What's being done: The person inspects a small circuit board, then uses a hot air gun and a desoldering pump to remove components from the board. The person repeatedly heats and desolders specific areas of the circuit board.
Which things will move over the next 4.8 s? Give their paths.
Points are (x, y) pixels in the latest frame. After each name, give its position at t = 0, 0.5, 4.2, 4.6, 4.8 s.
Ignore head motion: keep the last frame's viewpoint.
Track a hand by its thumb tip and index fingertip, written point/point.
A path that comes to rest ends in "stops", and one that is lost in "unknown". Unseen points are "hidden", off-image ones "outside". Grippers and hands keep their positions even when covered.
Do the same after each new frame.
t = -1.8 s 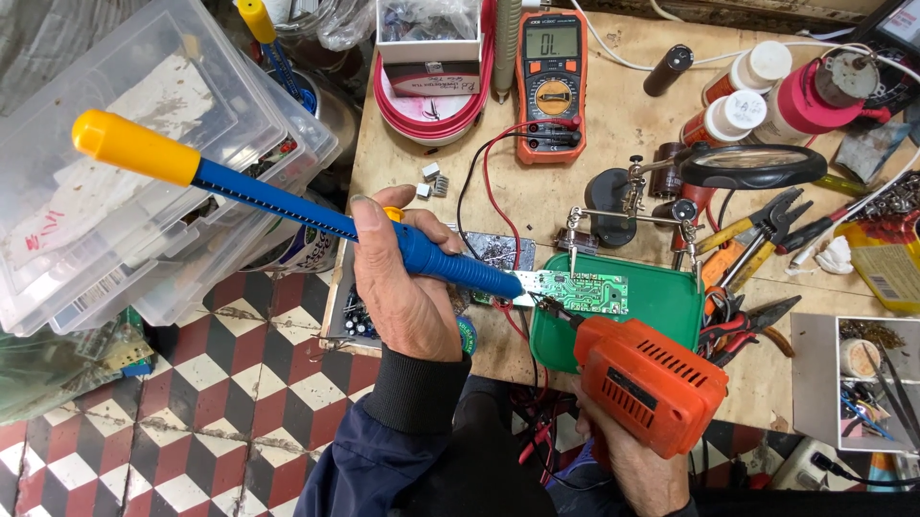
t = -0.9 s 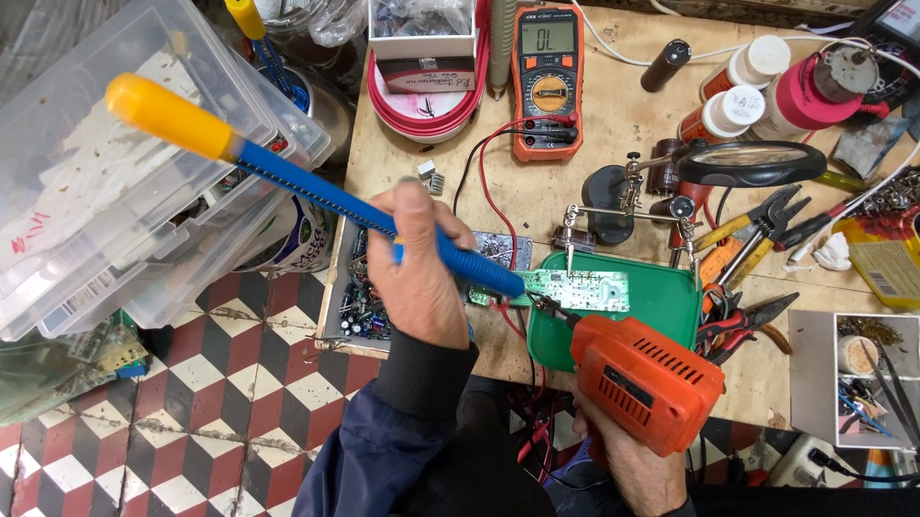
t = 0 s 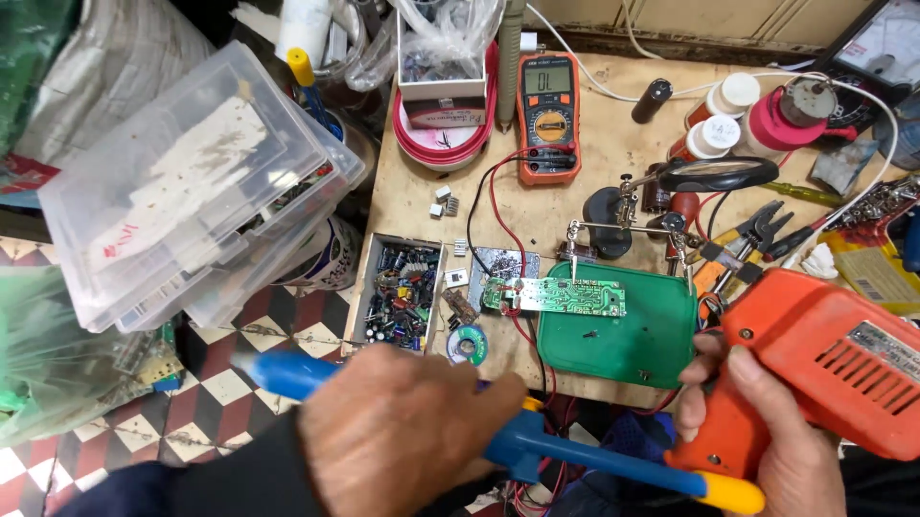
blue and yellow desoldering pump: (515, 438) (594, 486) (372, 226) (382, 211) (357, 218)
orange soldering gun: (812, 366) (730, 378) hidden (647, 372) (655, 373)
left hand: (484, 436)/(492, 402) (573, 449)/(563, 444) (409, 198)/(424, 198) (458, 182)/(450, 200) (415, 179)/(412, 204)
right hand: (736, 357)/(699, 346) (636, 383)/(624, 359) unknown

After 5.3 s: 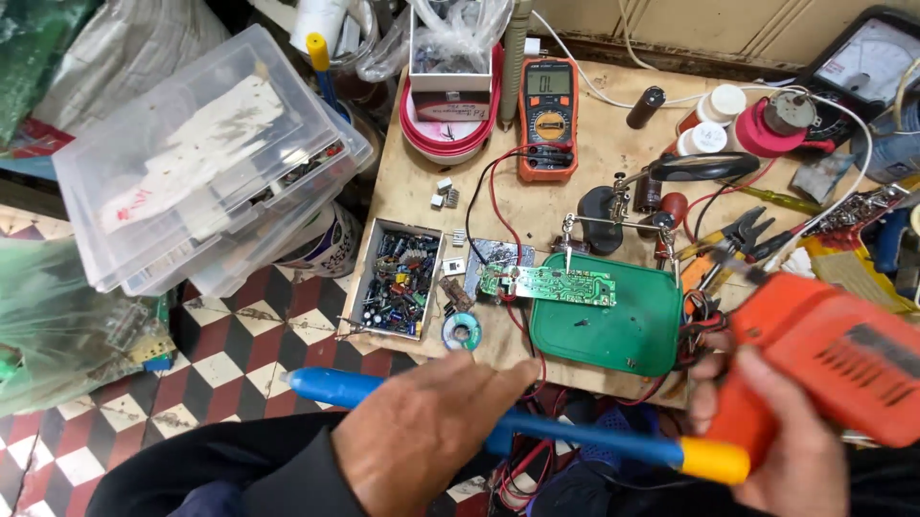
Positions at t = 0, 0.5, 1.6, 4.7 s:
blue and yellow desoldering pump: (512, 422) (541, 433) (473, 353) (369, 211)
left hand: (485, 405)/(538, 361) (526, 460)/(561, 398) (494, 369)/(466, 338) (386, 205)/(435, 198)
right hand: (745, 357)/(714, 349) (715, 363)/(690, 353) (755, 340)/(741, 313) unknown

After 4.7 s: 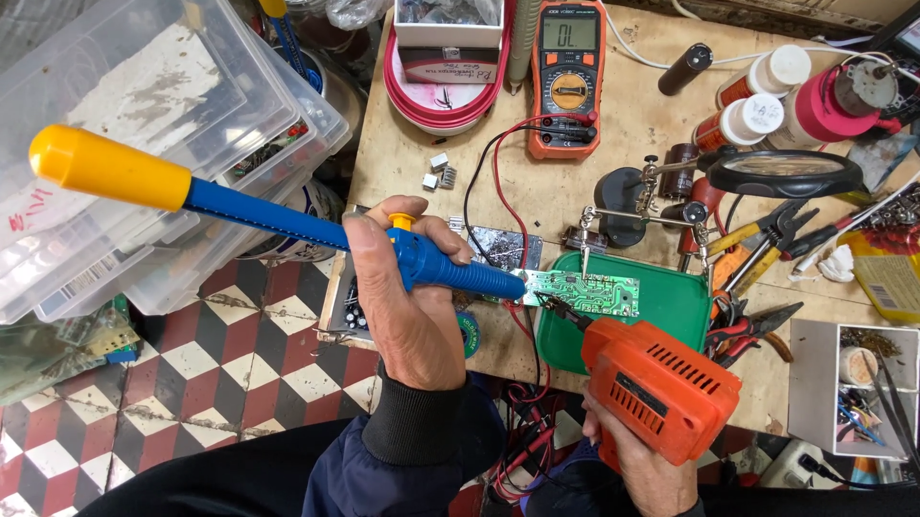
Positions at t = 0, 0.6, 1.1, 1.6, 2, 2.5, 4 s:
blue and yellow desoldering pump: (331, 234) (338, 233) (351, 228) (358, 220) (349, 213) (354, 166) (402, 219)
orange soldering gun: hidden hidden hidden (657, 388) (660, 389) (718, 406) outside
left hand: (353, 229)/(419, 209) (363, 228)/(428, 209) (378, 223)/(439, 207) (399, 208)/(446, 203) (417, 196)/(433, 223) (432, 171)/(378, 162) (406, 242)/(384, 182)

